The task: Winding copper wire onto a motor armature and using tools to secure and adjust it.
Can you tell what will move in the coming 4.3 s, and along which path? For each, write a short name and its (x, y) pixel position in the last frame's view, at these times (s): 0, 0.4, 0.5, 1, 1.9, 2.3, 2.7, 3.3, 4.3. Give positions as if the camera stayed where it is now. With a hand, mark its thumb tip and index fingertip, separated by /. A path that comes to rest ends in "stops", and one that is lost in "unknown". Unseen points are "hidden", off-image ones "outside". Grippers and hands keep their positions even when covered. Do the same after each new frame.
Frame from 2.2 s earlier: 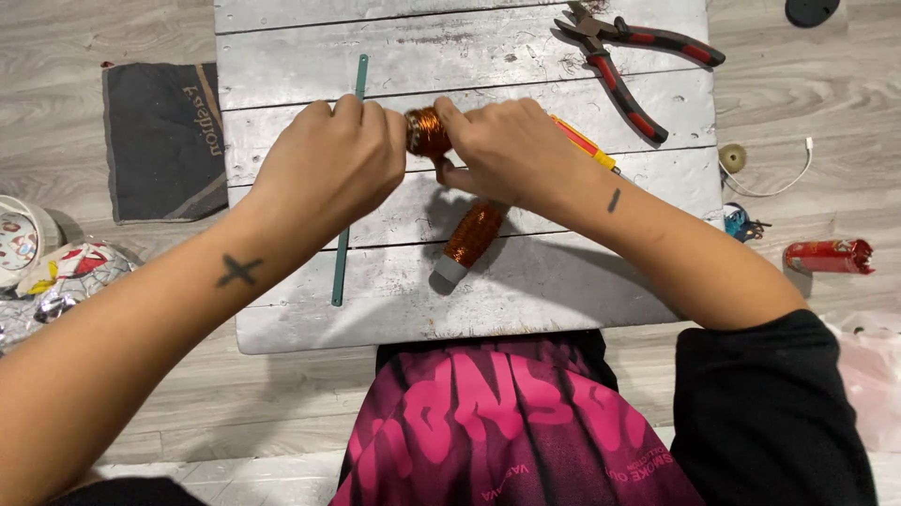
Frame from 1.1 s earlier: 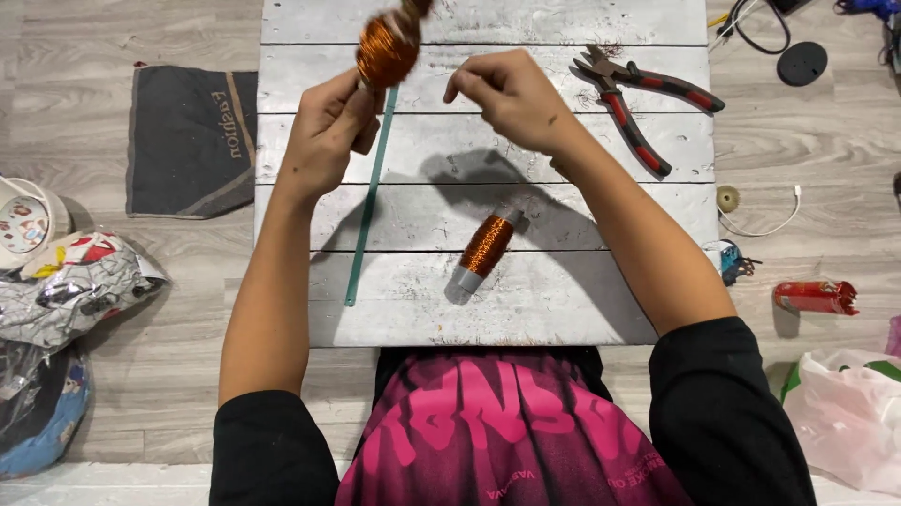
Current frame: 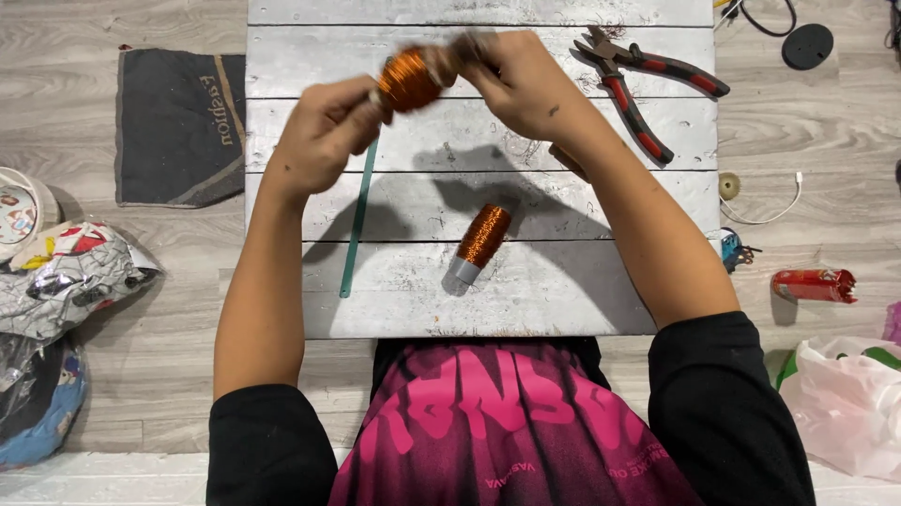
copper-wound motor armature: (411, 79) (448, 99) (436, 78) (415, 38) (417, 91) (429, 61) (433, 69) (436, 107) (359, 55)
left hand: (385, 106)/(398, 119) (409, 118)/(397, 118) (402, 101)/(391, 99) (394, 76)/(395, 95) (385, 118)/(394, 147) (415, 113)/(429, 69) (423, 110)/(432, 124) (414, 141)/(439, 144) (353, 78)/(364, 22)
right hand: (481, 76)/(449, 74) (480, 72)/(478, 84) (469, 71)/(468, 87) (440, 72)/(428, 97) (439, 124)/(406, 75) (439, 91)/(428, 75) (446, 94)/(434, 75) (455, 131)/(432, 102) (455, 196)/(399, 95)

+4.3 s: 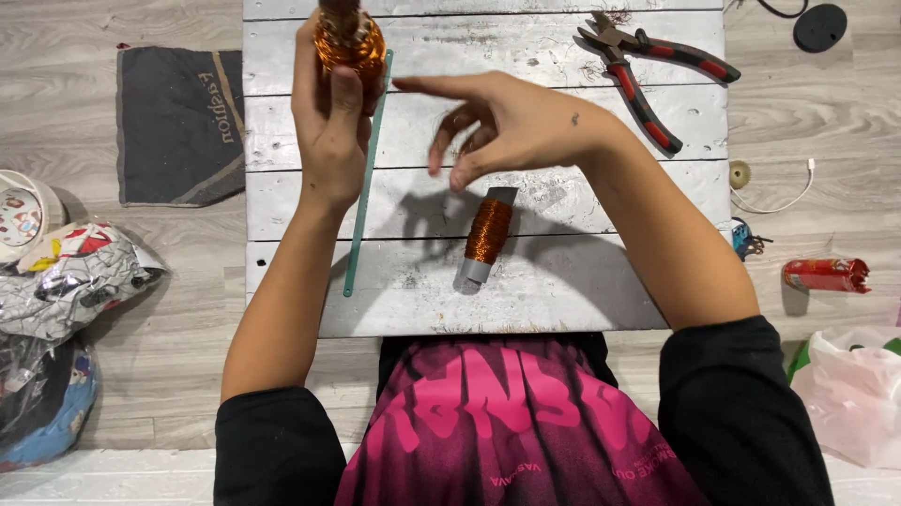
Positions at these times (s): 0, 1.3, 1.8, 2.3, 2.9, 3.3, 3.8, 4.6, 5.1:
copper-wound motor armature: (349, 46) hidden outside (433, 32) (438, 114) (349, 36) (370, 98) (317, 26) (429, 127)
left hand: (343, 72)/(354, 11) outside (56, 7)/outside (437, 56)/outside (446, 144)/(443, 63) (365, 43)/(374, 38) (366, 120)/(394, 75) (284, 32)/(337, 24) (423, 154)/(438, 133)
right hand: (453, 193)/(393, 87) (590, 52)/(573, 91) (596, 85)/(600, 23) (447, 121)/(436, 40) (457, 36)/(465, 42) (402, 51)/(391, 42) (433, 59)/(449, 61) (410, 69)/(411, 54) (440, 49)/(453, 35)

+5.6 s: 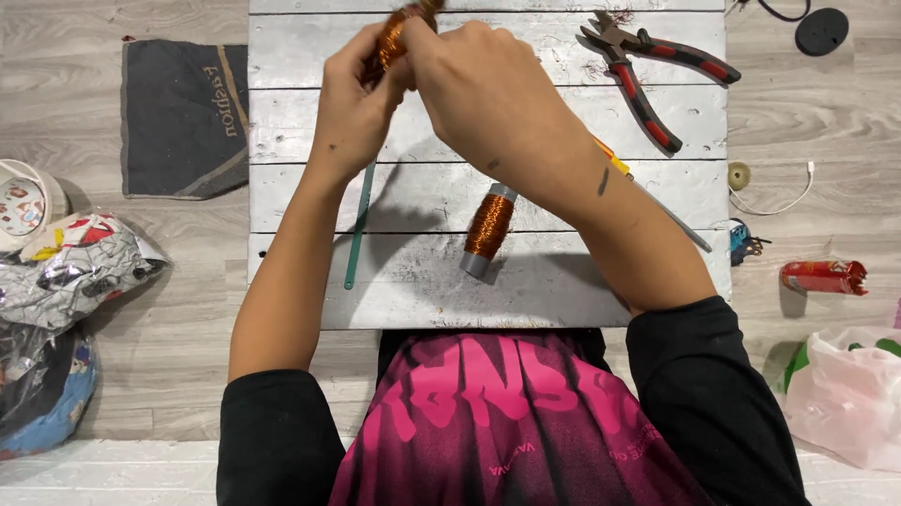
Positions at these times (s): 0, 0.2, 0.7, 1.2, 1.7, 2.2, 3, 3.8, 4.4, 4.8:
copper-wound motor armature: (396, 37) (356, 15) (429, 134) (361, 25) (391, 92) (398, 77) (429, 145) (403, 60) (368, 47) (353, 55)
left hand: (417, 59)/(420, 33) (337, 29)/(377, 32) (432, 164)/(432, 128) (373, 44)/(380, 25) (376, 128)/(410, 86) (423, 94)/(407, 70) (407, 166)/(413, 134) (401, 86)/(388, 38) (361, 64)/(371, 5) (316, 63)/(369, 44)
right hand: (429, 67)/(424, 48) (405, 65)/(384, 33) (445, 48)/(453, 39) (405, 67)/(413, 55) (436, 44)/(449, 40) (417, 77)/(433, 72) (457, 89)/(467, 86) (438, 55)/(422, 33) (431, 72)/(413, 55) (409, 80)/(423, 71)

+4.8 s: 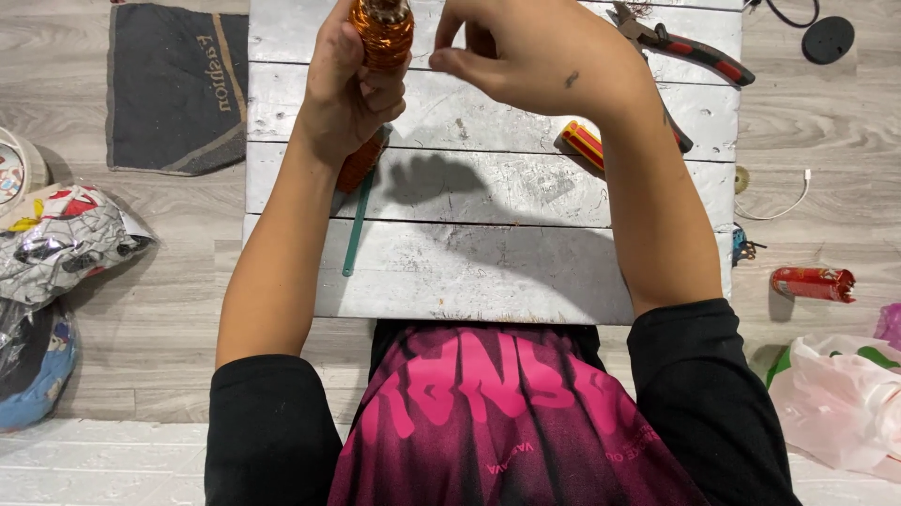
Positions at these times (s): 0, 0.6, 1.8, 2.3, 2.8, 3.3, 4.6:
copper-wound motor armature: (381, 28) (356, 33) (494, 50) (539, 92) (552, 107) (547, 112) (521, 64)
gray spool of copper wire: (360, 163) (364, 163) (637, 59) stops
left hand: (342, 32)/(398, 17) (306, 34)/(365, 8) (470, 37)/(508, 32) (515, 76)/(562, 64) (539, 103)/(572, 76) (551, 157)/(573, 99) (533, 96)/(526, 34)
right hand: (437, 60)/(451, 50) (406, 160)/(387, 138) (598, 118)/outside (596, 105)/(592, 96) (603, 93)/(608, 67) (611, 91)/(628, 69) (521, 156)/(521, 149)

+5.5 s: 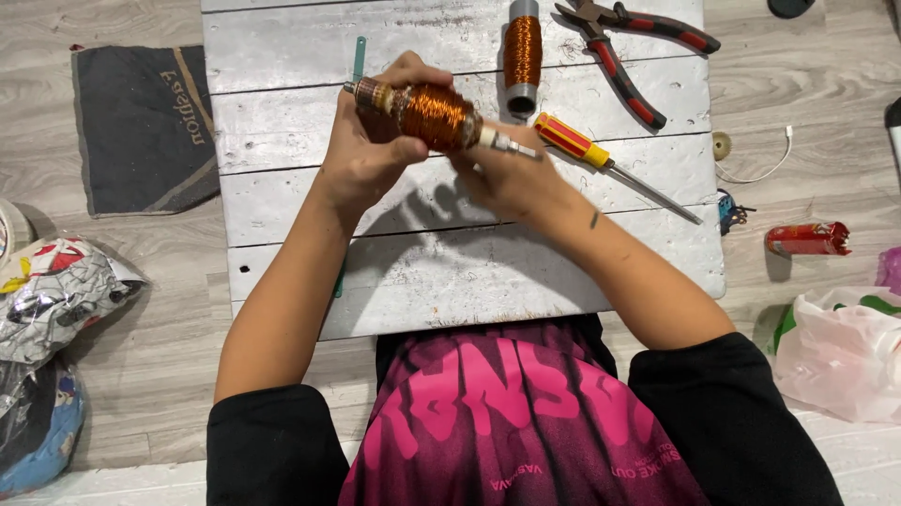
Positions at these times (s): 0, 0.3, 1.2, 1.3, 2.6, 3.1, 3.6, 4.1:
copper-wound motor armature: (436, 117) (437, 100) (433, 96) (435, 104) (424, 109) (339, 138) (190, 36) hidden
left hand: (432, 156)/(448, 87) (450, 134)/(447, 75) (447, 133)/(440, 64) (447, 139)/(445, 76) (438, 141)/(437, 85) (318, 168)/(361, 102) (156, 63)/outside outside
right hand: (455, 166)/(447, 152) (462, 163)/(455, 161) (462, 176)/(446, 164) (480, 146)/(470, 141) (485, 140)/(473, 142) (456, 154)/(447, 161) (454, 156)/(445, 146) (494, 112)/(482, 127)

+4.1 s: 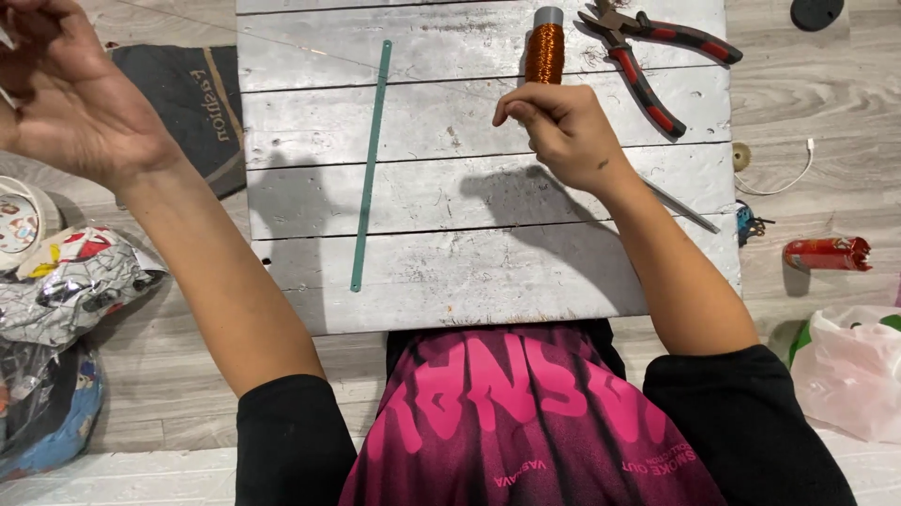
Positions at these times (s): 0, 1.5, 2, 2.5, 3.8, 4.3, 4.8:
copper-wound motor armature: hidden (411, 254) outside hidden outside (533, 151) (570, 48)
left hand: outside (371, 289)/(424, 248) outside outside outside (497, 196)/(556, 137) (552, 98)/(571, 17)
right hand: (508, 108)/(496, 123) outside/(723, 33) (545, 88)/(516, 88) (523, 144)/(494, 164) (527, 134)/(507, 138) (575, 97)/(550, 91) (503, 146)/(487, 149)

